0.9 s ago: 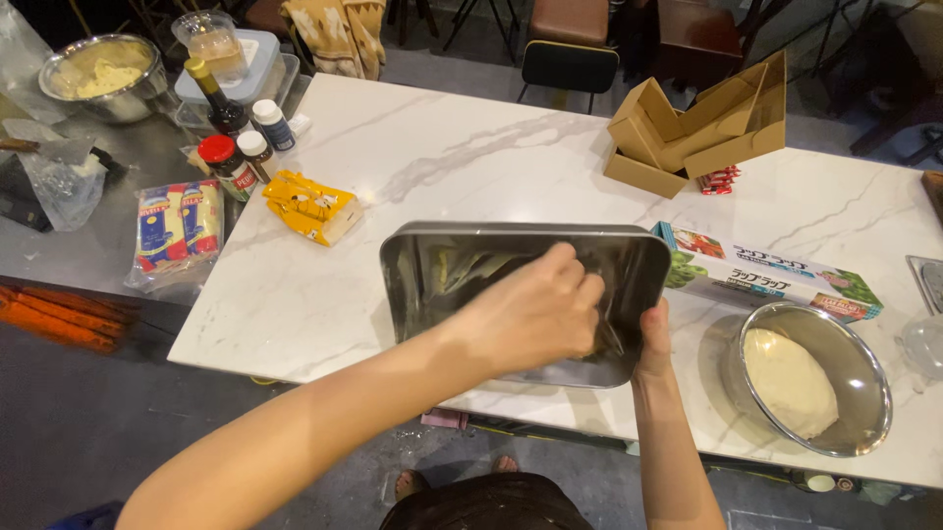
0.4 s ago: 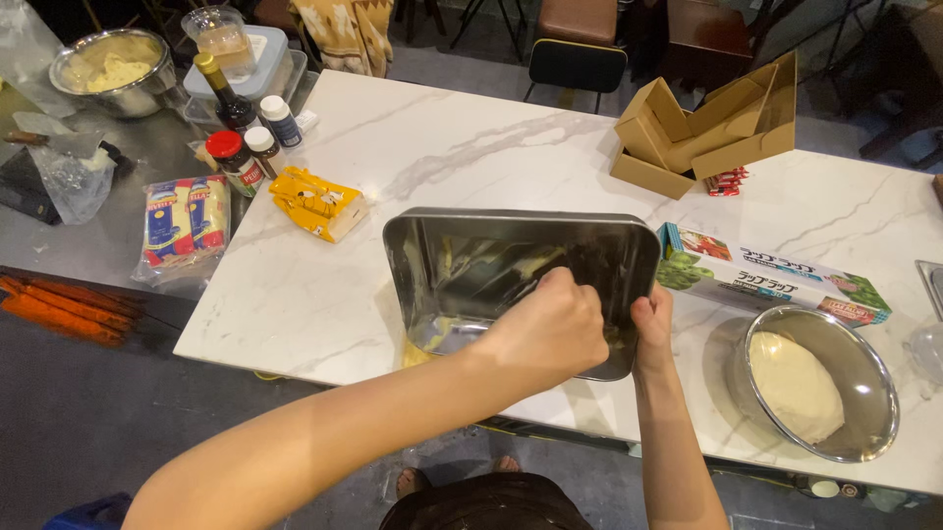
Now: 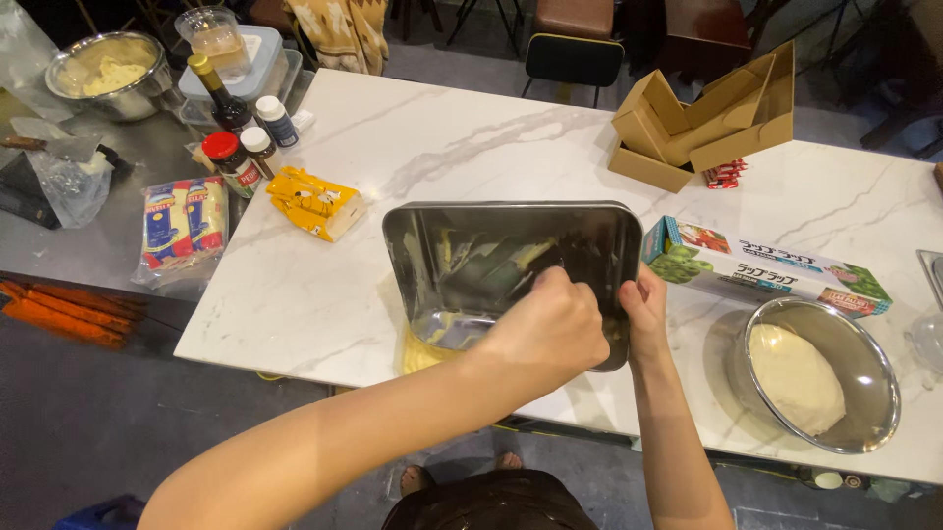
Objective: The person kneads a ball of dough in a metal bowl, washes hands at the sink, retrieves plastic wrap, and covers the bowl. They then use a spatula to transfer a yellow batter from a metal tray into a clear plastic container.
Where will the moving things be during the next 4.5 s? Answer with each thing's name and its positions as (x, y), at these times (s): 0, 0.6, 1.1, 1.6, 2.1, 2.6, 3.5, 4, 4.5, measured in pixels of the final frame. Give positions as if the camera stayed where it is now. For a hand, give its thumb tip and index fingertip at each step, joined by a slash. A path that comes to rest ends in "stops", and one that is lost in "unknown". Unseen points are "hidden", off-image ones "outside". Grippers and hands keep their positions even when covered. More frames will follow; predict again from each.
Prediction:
left hand: (557, 329)/(544, 336) (556, 310)/(540, 314) (501, 303)/(513, 289) (471, 291)/(476, 281) (455, 278)/(460, 265) (417, 262)/(430, 243) (397, 264)/(408, 247) (406, 272)/(408, 259) (375, 266)/(378, 251)
right hand: (627, 285)/(604, 260) (612, 267)/(589, 253) (595, 261)/(590, 218) (591, 269)/(593, 220) (589, 269)/(590, 220) (594, 268)/(597, 218) (600, 267)/(603, 221) (592, 271)/(595, 221) (595, 272)/(595, 224)

